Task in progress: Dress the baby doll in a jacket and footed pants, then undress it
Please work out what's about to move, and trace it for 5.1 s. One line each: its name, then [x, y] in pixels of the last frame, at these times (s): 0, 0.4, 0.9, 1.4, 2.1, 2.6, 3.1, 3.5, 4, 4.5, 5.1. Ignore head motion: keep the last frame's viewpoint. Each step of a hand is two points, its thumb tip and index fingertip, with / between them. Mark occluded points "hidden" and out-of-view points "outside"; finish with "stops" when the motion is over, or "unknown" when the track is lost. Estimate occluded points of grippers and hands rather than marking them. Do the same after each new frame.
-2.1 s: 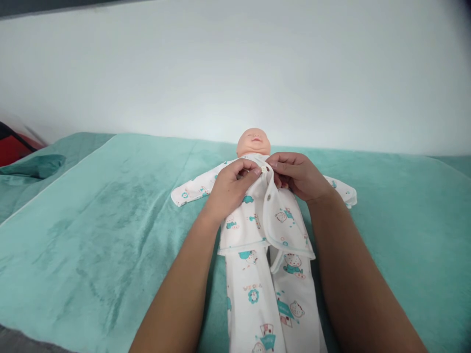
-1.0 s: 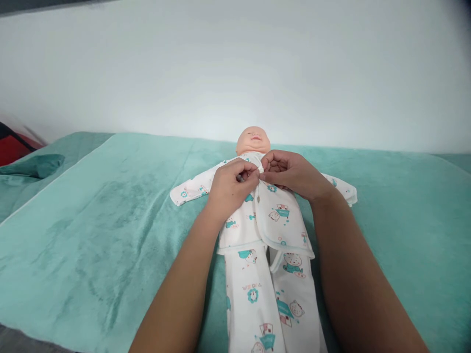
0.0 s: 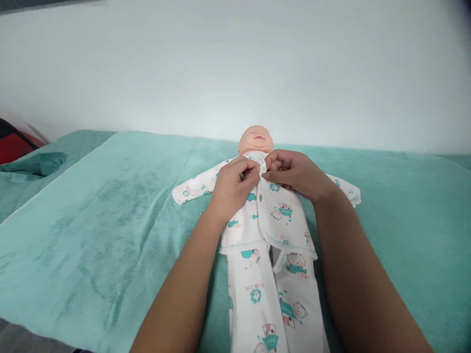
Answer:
left hand: [256, 172]/[259, 179] [258, 170]/[260, 177] [255, 174]/[259, 181] [256, 169]/[257, 178] [259, 171]/[258, 180] [259, 193]/[261, 197] [270, 203]/[270, 206] [279, 200]/[273, 204] [284, 199]/[274, 201] [283, 198]/[270, 197] [272, 201]/[269, 195]
right hand: [263, 178]/[269, 171] [262, 177]/[269, 171] [261, 177]/[268, 172] [259, 177]/[266, 176] [263, 164]/[271, 179] [260, 203]/[288, 211] [278, 195]/[292, 210] [279, 188]/[288, 205] [284, 189]/[286, 209] [271, 207]/[278, 206] [271, 207]/[280, 206]

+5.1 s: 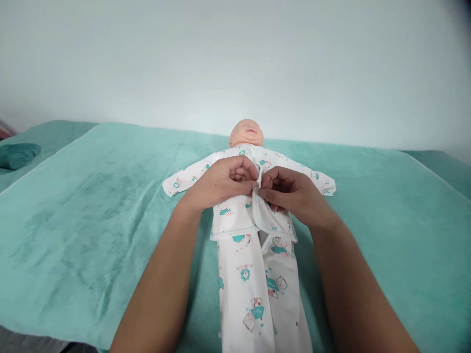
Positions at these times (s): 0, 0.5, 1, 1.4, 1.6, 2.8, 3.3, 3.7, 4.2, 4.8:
white printed baby jacket: [250, 201] [250, 201] [250, 202] [250, 201] [251, 201] [251, 189] [251, 186] [251, 185] [252, 187] [252, 194]
left hand: [258, 187]/[256, 182] [251, 190]/[254, 183] [251, 189]/[257, 179] [256, 184]/[258, 179] [255, 178]/[255, 177] [208, 249]/[213, 250] [173, 212]/[168, 194] [160, 198]/[166, 185] [154, 202]/[159, 181] [160, 236]/[171, 217]
right hand: [257, 192]/[266, 193] [256, 194]/[267, 192] [257, 187]/[265, 193] [261, 181]/[266, 193] [264, 178]/[269, 190] [301, 252]/[298, 243] [322, 215]/[326, 203] [321, 188]/[327, 179] [343, 190]/[344, 178] [323, 271]/[313, 261]

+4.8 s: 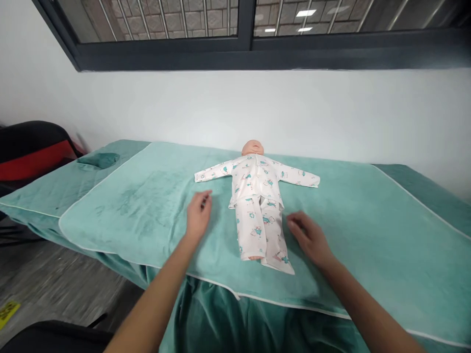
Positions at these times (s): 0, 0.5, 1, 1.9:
left hand: [206, 195]/[210, 188] [257, 259]/[255, 238] [240, 261]/[245, 245] [234, 267]/[239, 251]
right hand: [293, 215]/[290, 214] [272, 258]/[279, 247] [277, 275]/[266, 266] [263, 273]/[257, 270]

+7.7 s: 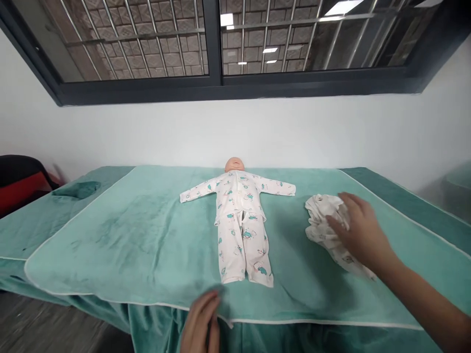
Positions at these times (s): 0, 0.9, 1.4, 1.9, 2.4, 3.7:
crumpled white cloth: [335, 230] [282, 192] stops
right hand: [328, 215]/[337, 194] [235, 175]/[238, 176] [238, 174]/[238, 176] [244, 170]/[243, 171] [242, 169]/[242, 170] [238, 183]/[239, 184]

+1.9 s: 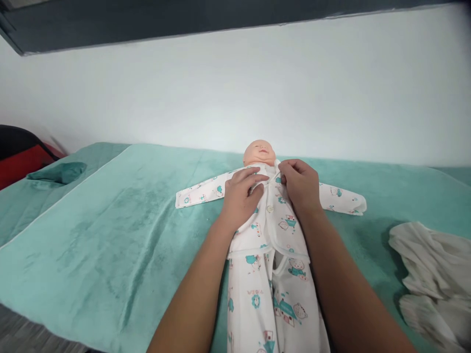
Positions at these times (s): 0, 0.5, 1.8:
left hand: [258, 184]/[269, 179] [271, 188]/[272, 187] [273, 210]/[273, 207]
right hand: [281, 167]/[279, 170] [279, 167]/[279, 168] [274, 200]/[273, 200]

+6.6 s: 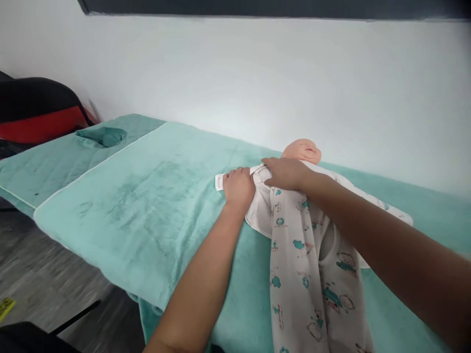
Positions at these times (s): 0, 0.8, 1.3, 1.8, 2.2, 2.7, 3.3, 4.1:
white printed baby jacket: [260, 204] [263, 204] [275, 209] [269, 210] [265, 208] [272, 199] [372, 234] [365, 228]
baby doll: [302, 194] [308, 195] [334, 193] [313, 203] [309, 191] [313, 176] [305, 179] [297, 176]
white printed baby pants: [313, 275] [313, 275] [348, 276] [332, 286] [341, 289] stops
left hand: [250, 176]/[250, 177] [245, 175]/[249, 177] [238, 182]/[245, 174] [243, 180]/[250, 167] [244, 183]/[248, 165] [359, 185]/[357, 181] [345, 194]/[342, 191] [346, 186]/[337, 183]
right hand: [267, 181]/[264, 168] [268, 183]/[261, 170] [298, 169]/[290, 161] [284, 173]/[277, 165] [344, 197]/[337, 185] [360, 193]/[352, 180] [363, 192]/[357, 179] [406, 192]/[408, 186]

